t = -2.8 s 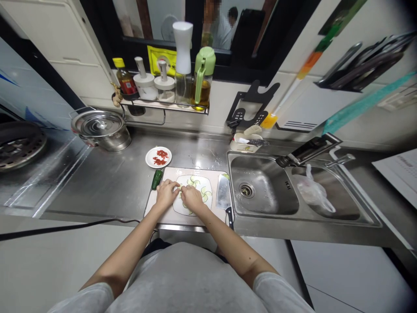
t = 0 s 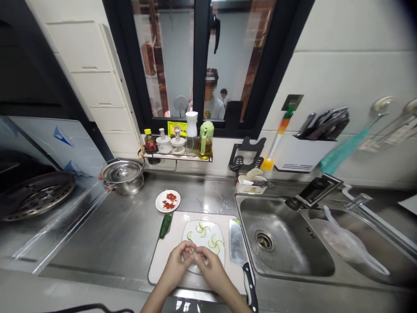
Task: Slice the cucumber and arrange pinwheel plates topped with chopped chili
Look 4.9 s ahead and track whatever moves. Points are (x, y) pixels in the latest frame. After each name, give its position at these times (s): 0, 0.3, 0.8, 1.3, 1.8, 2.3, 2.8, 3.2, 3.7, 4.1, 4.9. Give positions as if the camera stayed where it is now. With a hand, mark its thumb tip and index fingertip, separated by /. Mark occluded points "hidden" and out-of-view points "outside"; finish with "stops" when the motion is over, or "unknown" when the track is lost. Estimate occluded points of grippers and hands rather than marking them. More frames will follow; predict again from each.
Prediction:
half-moon cucumber slice: hidden hidden (194, 248) (193, 246) (187, 241) (187, 237) (188, 236) (190, 239) stops
left hand: (195, 253)/(195, 248) (197, 255)/(195, 248) (192, 241)/(195, 248) (193, 249)/(191, 238) (186, 243)/(186, 236) (184, 238)/(185, 236) (185, 239)/(185, 235) (188, 236)/(187, 235) (188, 237)/(189, 237) (188, 238)/(188, 238) (174, 229)/(174, 225)
right hand: (195, 254)/(192, 253) (194, 255)/(197, 258) (197, 248)/(197, 252) (197, 250)/(198, 253) (194, 238)/(191, 240) (192, 236)/(191, 236) (191, 237)/(191, 236) (193, 235)/(194, 235) (195, 240)/(194, 239) (193, 242)/(193, 239) (224, 232)/(223, 234)

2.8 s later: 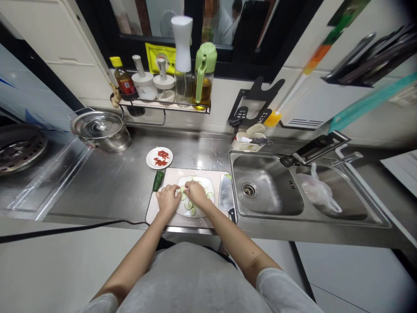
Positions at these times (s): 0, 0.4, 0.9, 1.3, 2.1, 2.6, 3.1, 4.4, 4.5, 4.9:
left hand: (180, 192)/(180, 188) (182, 189)/(182, 188) (182, 190)/(183, 190) (183, 190)/(183, 190) (168, 184)/(168, 180) (166, 198)/(168, 194) (168, 205)/(170, 199) (159, 203)/(160, 198) (158, 202)/(159, 198) (161, 189)/(161, 186)
right hand: (186, 189)/(186, 189) (187, 189)/(188, 188) (189, 192)/(188, 192) (187, 194)/(188, 191) (217, 186)/(216, 188) (231, 195)/(229, 196) (209, 176)/(208, 177) (169, 152)/(168, 153) stops

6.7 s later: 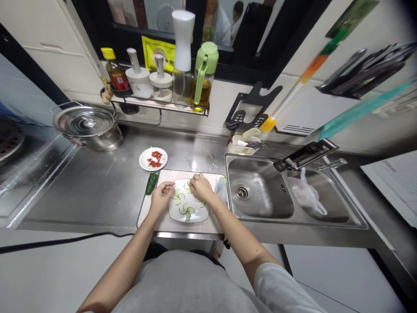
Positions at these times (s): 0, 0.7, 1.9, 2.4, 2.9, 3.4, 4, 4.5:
red chili piece: hidden hidden (179, 175) (187, 184) stops
left hand: (174, 188)/(174, 184) (154, 164)/(155, 162) (179, 176)/(180, 173) (186, 185)/(187, 184) (188, 185)/(189, 184) stops

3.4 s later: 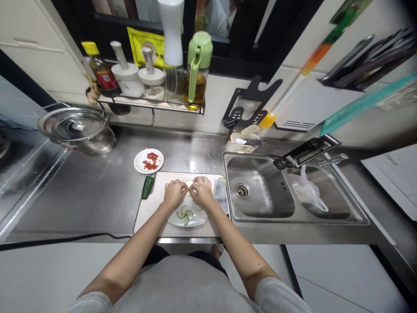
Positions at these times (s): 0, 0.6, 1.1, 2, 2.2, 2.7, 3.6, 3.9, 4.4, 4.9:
left hand: (186, 188)/(187, 188) (186, 188)/(187, 189) (187, 187)/(187, 188) (186, 187)/(187, 187) (186, 186)/(187, 186) (170, 182)/(171, 180) (148, 156)/(151, 155) (153, 154)/(154, 154) (153, 154)/(153, 156) (152, 156)/(151, 160)
right hand: (191, 189)/(191, 191) (191, 188)/(191, 189) (190, 187)/(189, 188) (190, 188)/(190, 188) (191, 186)/(191, 187) (205, 186)/(204, 187) (206, 193)/(205, 193) (208, 195)/(207, 195) stops

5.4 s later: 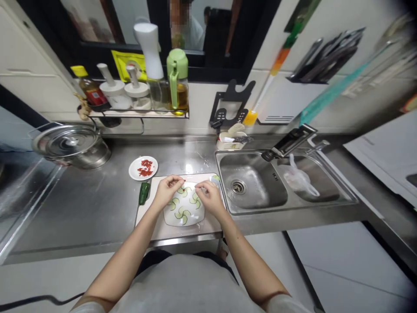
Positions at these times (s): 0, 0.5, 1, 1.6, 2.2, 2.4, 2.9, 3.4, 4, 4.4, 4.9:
red chili piece: (183, 181) (197, 193) (194, 196) (195, 198) (195, 198) (196, 197) stops
left hand: (183, 180)/(182, 181) (197, 194)/(196, 195) (192, 196)/(191, 195) (196, 198)/(193, 197) (196, 198)/(193, 198) (196, 197)/(193, 196) (181, 186)/(180, 184) (145, 166)/(147, 166) stops
right hand: (198, 188)/(196, 189) (201, 195)/(199, 195) (199, 199)/(199, 201) (199, 199)/(199, 201) (199, 198)/(198, 198) (199, 197)/(199, 198) (208, 194)/(206, 193) stops

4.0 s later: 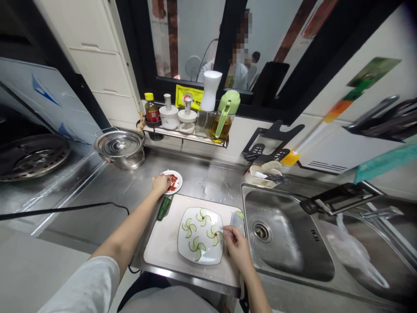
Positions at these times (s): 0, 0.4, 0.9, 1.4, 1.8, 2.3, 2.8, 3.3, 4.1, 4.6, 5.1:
red chili piece: hidden hidden hidden (169, 179) (175, 179) (192, 202) (205, 233) (202, 239) (196, 249) stops
left hand: (170, 181)/(171, 182) (169, 180)/(170, 181) (170, 182)/(170, 183) (172, 178)/(171, 179) (177, 179)/(177, 177) (193, 202)/(191, 201) (205, 236)/(202, 232) (201, 239)/(200, 232) (194, 247)/(194, 244) stops
right hand: (224, 231)/(223, 229) (226, 231)/(224, 229) (226, 232)/(224, 231) (226, 232)/(224, 231) (224, 230)/(222, 229) (223, 229)/(219, 227) (209, 236)/(206, 234) (207, 239)/(205, 242) (200, 248)/(200, 253) (205, 246)/(201, 249) (206, 247)/(203, 251)

